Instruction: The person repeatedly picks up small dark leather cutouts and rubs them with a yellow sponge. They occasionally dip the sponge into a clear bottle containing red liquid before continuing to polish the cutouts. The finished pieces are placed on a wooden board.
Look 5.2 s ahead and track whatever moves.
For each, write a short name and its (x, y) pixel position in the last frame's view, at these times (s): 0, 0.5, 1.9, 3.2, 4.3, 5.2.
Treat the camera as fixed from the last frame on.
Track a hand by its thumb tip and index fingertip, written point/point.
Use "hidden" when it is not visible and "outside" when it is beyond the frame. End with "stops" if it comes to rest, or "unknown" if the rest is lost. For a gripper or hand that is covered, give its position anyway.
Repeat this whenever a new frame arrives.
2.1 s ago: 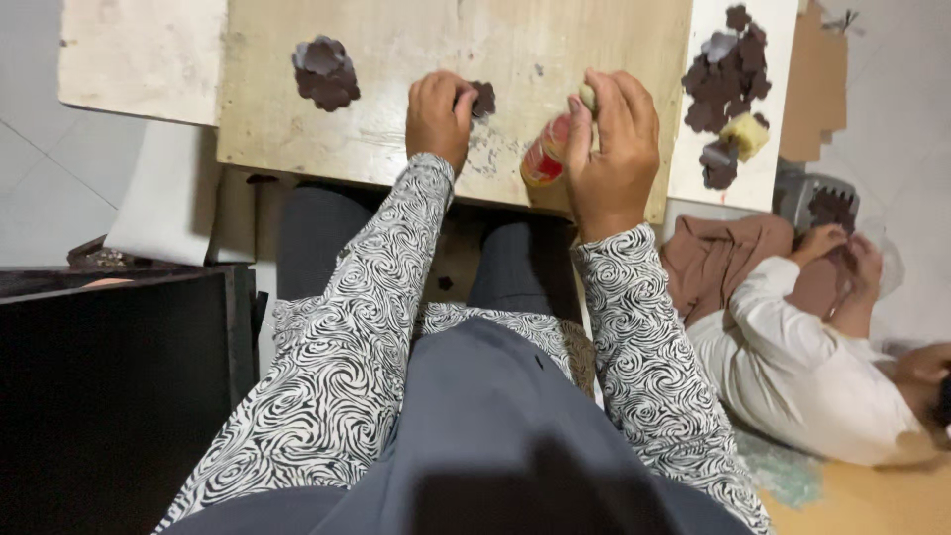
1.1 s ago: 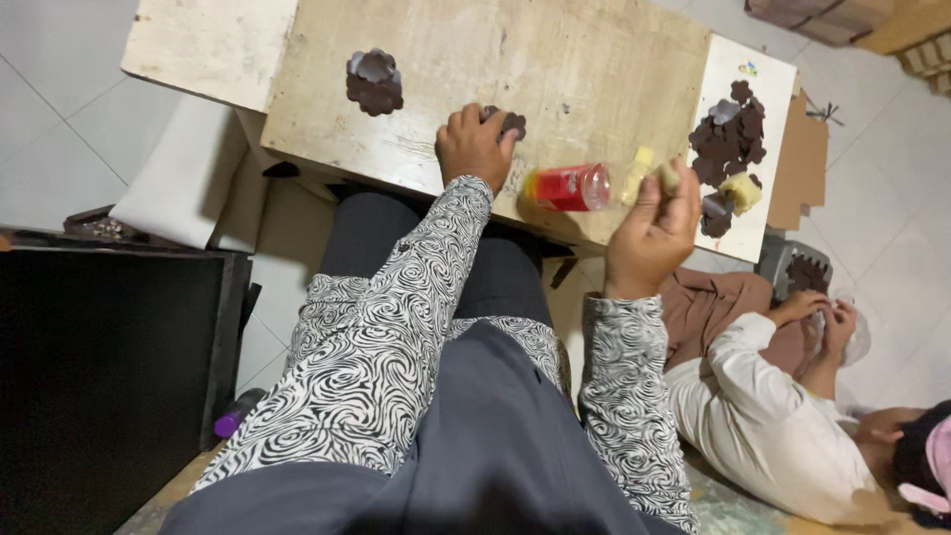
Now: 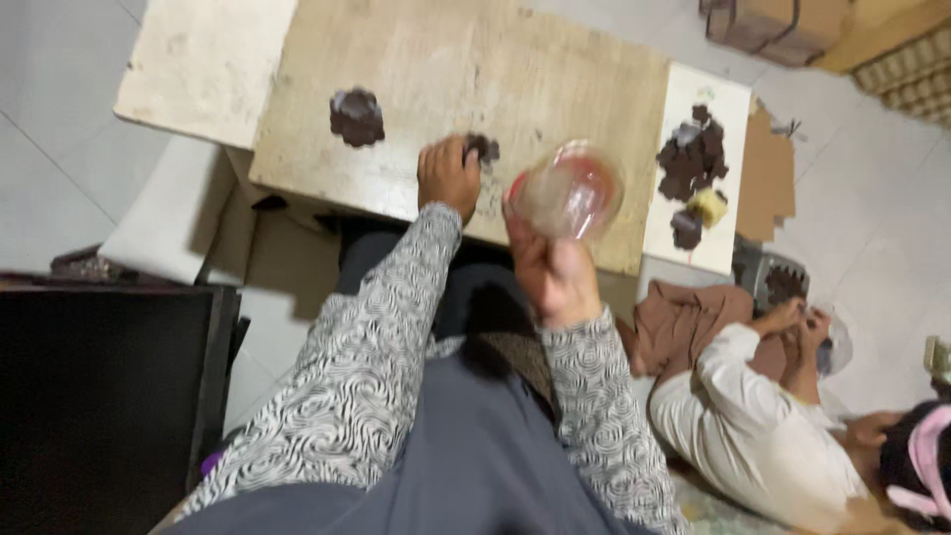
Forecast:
clear bottle with red label and yellow cap: (565, 192) (545, 207) (506, 276) (581, 191) (627, 175) (627, 175)
small worn yellow sponge: hidden hidden hidden (587, 152) (542, 150) (543, 161)
dark leather flower cutout: hidden (446, 163) (454, 173) (503, 164) (525, 170) (523, 171)
left hand: (483, 139)/(472, 126) (464, 150)/(452, 144) (473, 162)/(462, 158) (500, 165)/(493, 154) (521, 158)/(531, 149) (511, 171)/(528, 153)
right hand: (552, 209)/(541, 187) (525, 200)/(507, 189) (512, 215)/(489, 203) (591, 151)/(597, 126) (550, 161)/(556, 121) (547, 173)/(550, 148)

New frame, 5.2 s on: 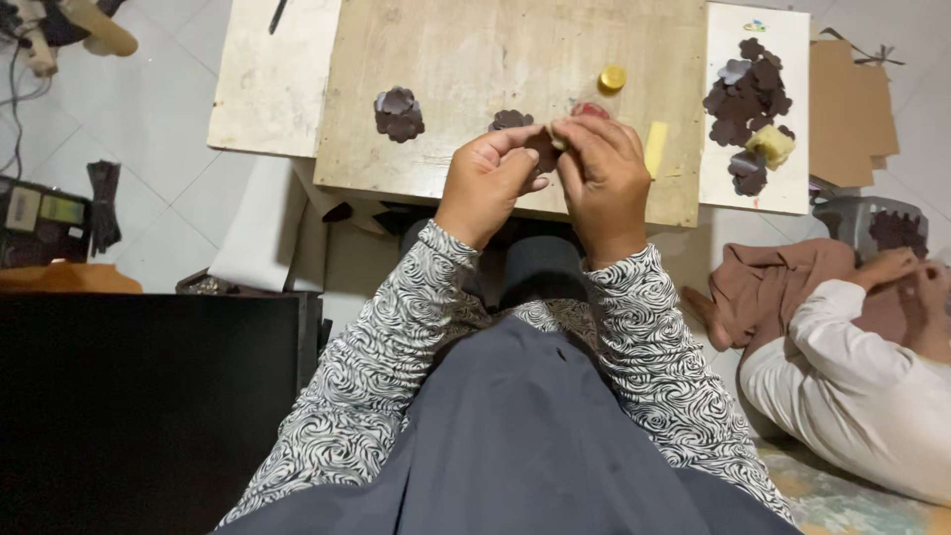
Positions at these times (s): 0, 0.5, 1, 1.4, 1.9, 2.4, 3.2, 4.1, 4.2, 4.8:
small worn yellow sponge: (557, 134) (569, 131) (554, 151) (555, 153) (558, 167) (600, 149) (543, 155) (553, 164) stops
dark leather flower cutout: (544, 149) (530, 129) (535, 133) (541, 140) (547, 159) (558, 158) (545, 170) (544, 178) (545, 177) (549, 185)
left hand: (530, 150)/(547, 130) (515, 133)/(533, 107) (521, 142)/(532, 113) (526, 152)/(542, 125) (535, 171)/(528, 108) (549, 171)/(567, 155) (538, 174)/(565, 153) (533, 163)/(565, 147) (542, 159)/(561, 133) (546, 177)/(565, 155)
right hand: (564, 145)/(561, 120) (581, 149)/(578, 122) (563, 169)/(562, 152) (562, 170)/(561, 152) (567, 176)/(564, 158) (604, 160)/(610, 135) (568, 169)/(555, 143) (569, 191)/(573, 157) (567, 188)/(570, 153) (567, 179)/(558, 156)

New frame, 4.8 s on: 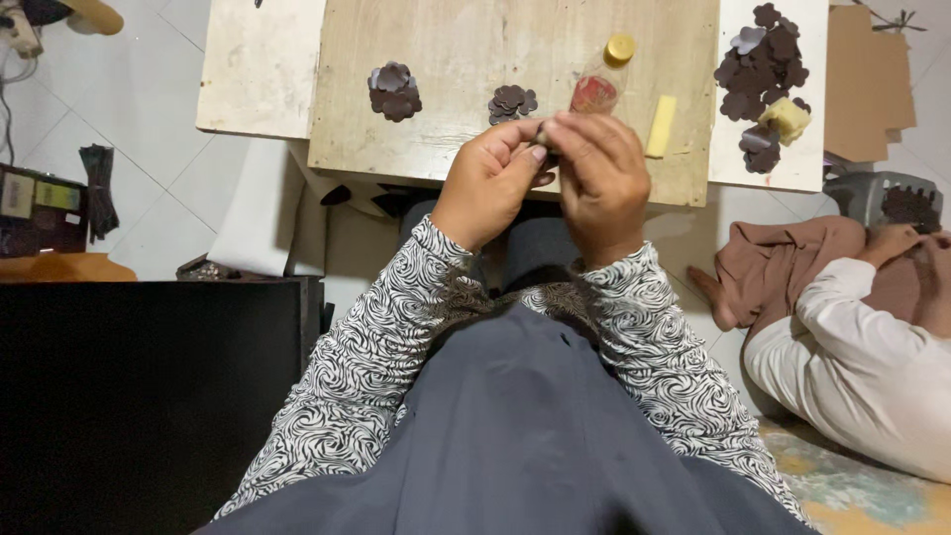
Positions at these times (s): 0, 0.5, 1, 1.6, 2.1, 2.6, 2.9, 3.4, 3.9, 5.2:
small worn yellow sponge: (545, 134) (536, 127) (532, 129) (548, 102) (508, 159) (529, 144) (558, 124) (553, 109) (514, 131) (534, 214)
dark leather flower cutout: (545, 155) (534, 142) (511, 128) (503, 109) (514, 128) (525, 126) (531, 125) (533, 127) (520, 102) (400, 91)
left hand: (542, 146)/(562, 122) (525, 141)/(544, 115) (492, 131)/(515, 101) (486, 108)/(510, 82) (494, 134)/(518, 106) (507, 149)/(506, 82) (521, 135)/(540, 114) (522, 127)/(542, 109) (501, 108)/(530, 88) (522, 80)/(502, 65)
right hand: (564, 147)/(554, 121) (550, 137)/(547, 106) (544, 134)/(536, 117) (569, 124)/(561, 88) (538, 170)/(520, 151) (544, 158)/(537, 131) (564, 131)/(566, 103) (558, 115)/(556, 92) (523, 140)/(519, 121) (528, 205)/(520, 192)

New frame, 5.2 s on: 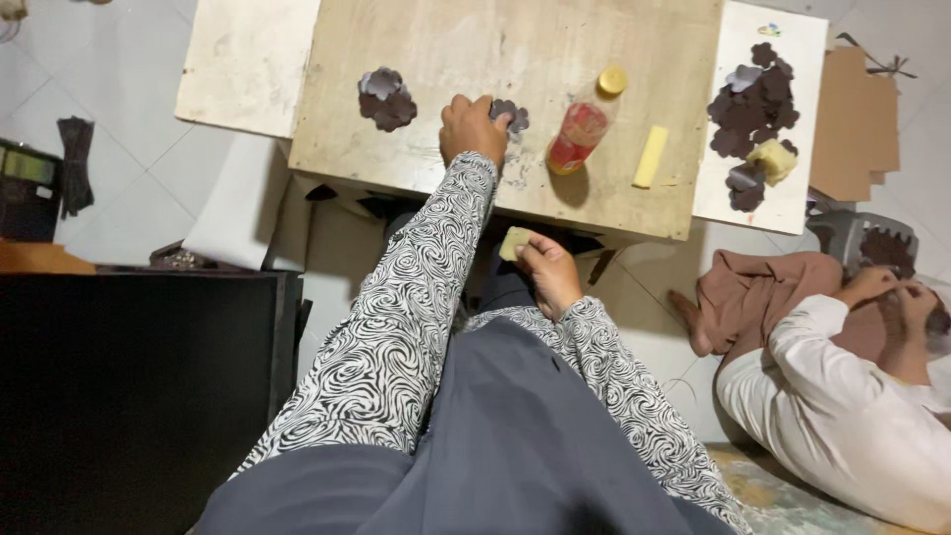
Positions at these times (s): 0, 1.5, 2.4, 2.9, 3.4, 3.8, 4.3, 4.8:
small worn yellow sponge: (516, 244) hidden (446, 193) (482, 155) (480, 190) (495, 186) (472, 166) (463, 184)
dark leather flower cutout: hidden hidden (453, 157) (464, 173) (467, 182) (468, 175) (471, 187) (465, 182)
left hand: (514, 112)/(496, 94) (437, 166)/(447, 126) (437, 159)/(463, 132) (450, 177)/(471, 154) (450, 191)/(451, 148) (467, 196)/(486, 172) (462, 194)/(481, 171) (451, 198)/(479, 176)
right hand: (510, 235)/(504, 220) (440, 175)/(423, 159) (462, 195)/(452, 180) (503, 170)/(486, 140) (505, 202)/(491, 179) (506, 194)/(499, 171) (490, 183)/(476, 161) (488, 197)/(475, 169)

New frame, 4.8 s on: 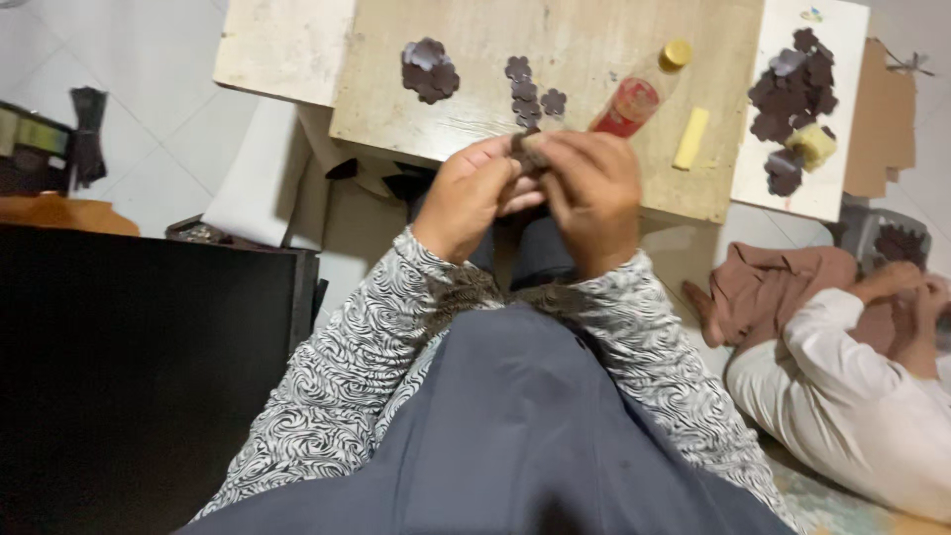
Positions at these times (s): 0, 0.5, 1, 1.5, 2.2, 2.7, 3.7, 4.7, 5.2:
small worn yellow sponge: (530, 149) (555, 152) (584, 138) (539, 153) (564, 149) (549, 158) (564, 160) (565, 156) (556, 165)
dark leather flower cutout: (525, 150) (511, 133) (525, 149) (529, 161) (518, 142) (520, 144) (525, 151) stops
left hand: (510, 166)/(539, 145) (495, 144)/(517, 129) (521, 155)/(520, 104) (526, 164)/(533, 125) (501, 144)/(497, 93) (509, 144)/(504, 89) (510, 155)/(509, 109) (508, 157)/(512, 117) (507, 154)/(513, 119)
right hand: (553, 164)/(547, 133) (568, 169)/(564, 144) (586, 159)/(606, 115) (552, 173)/(552, 148) (577, 171)/(576, 140) (559, 178)/(559, 158) (575, 182)/(576, 156) (575, 177)/(576, 152) (563, 179)/(564, 160)

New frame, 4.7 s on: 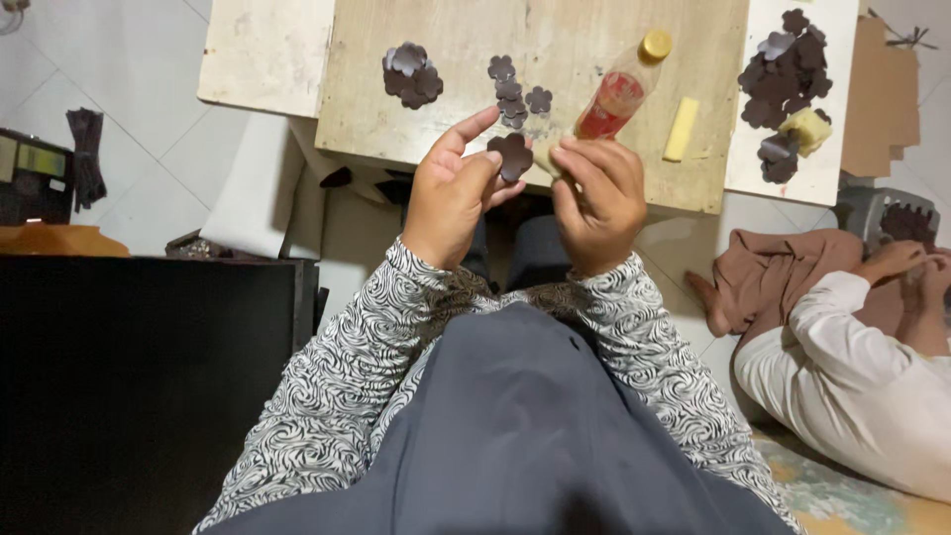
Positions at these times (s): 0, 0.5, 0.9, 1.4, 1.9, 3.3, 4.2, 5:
small worn yellow sponge: (547, 155) (538, 163) (547, 161) (535, 172) (535, 174) (545, 166) stops
left hand: (490, 158)/(493, 117) (489, 155)/(494, 119) (484, 149)/(500, 128) (511, 158)/(520, 140) (514, 156)/(520, 141) (505, 158)/(503, 142) (508, 164)/(508, 149) (510, 168)/(512, 155)

